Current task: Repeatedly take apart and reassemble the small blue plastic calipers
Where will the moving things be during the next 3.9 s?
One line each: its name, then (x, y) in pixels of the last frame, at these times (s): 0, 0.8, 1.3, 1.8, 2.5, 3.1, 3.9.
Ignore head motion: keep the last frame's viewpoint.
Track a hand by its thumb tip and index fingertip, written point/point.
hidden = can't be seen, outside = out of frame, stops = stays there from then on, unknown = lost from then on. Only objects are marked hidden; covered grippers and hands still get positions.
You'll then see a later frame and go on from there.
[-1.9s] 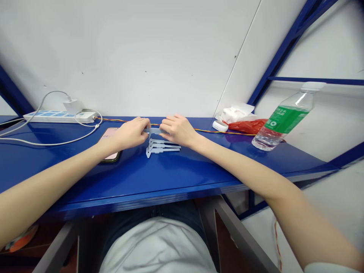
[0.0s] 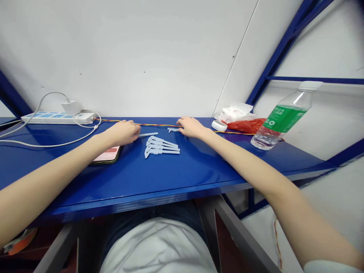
blue plastic caliper ruler beam: (145, 134) (148, 129) (151, 129) (154, 129) (157, 133) (156, 124) (164, 138)
blue plastic caliper sliding jaw: (174, 130) (168, 129) (164, 130) (160, 129) (158, 133) (162, 126) (161, 137)
left hand: (137, 135)/(135, 137) (140, 129)/(140, 129) (144, 129)/(143, 130) (148, 130)/(147, 127) (149, 134)/(149, 132) (143, 130)/(142, 131) (143, 141)/(138, 147)
right hand: (180, 128)/(177, 125) (170, 131)/(169, 129) (166, 132)/(165, 130) (159, 133)/(162, 129) (155, 136)/(159, 132) (160, 130)/(163, 128) (165, 131)/(166, 134)

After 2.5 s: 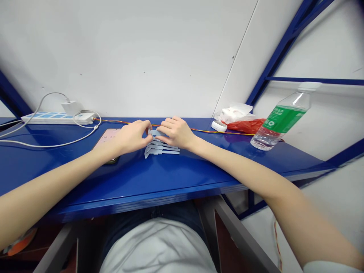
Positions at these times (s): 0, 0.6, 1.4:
blue plastic caliper ruler beam: (157, 133) (156, 125) (164, 138)
blue plastic caliper sliding jaw: (158, 133) (162, 126) (161, 137)
left hand: (149, 135)/(149, 133) (142, 130)/(142, 131) (143, 141)/(138, 148)
right hand: (155, 136)/(159, 133) (160, 131)/(163, 128) (165, 132)/(166, 135)

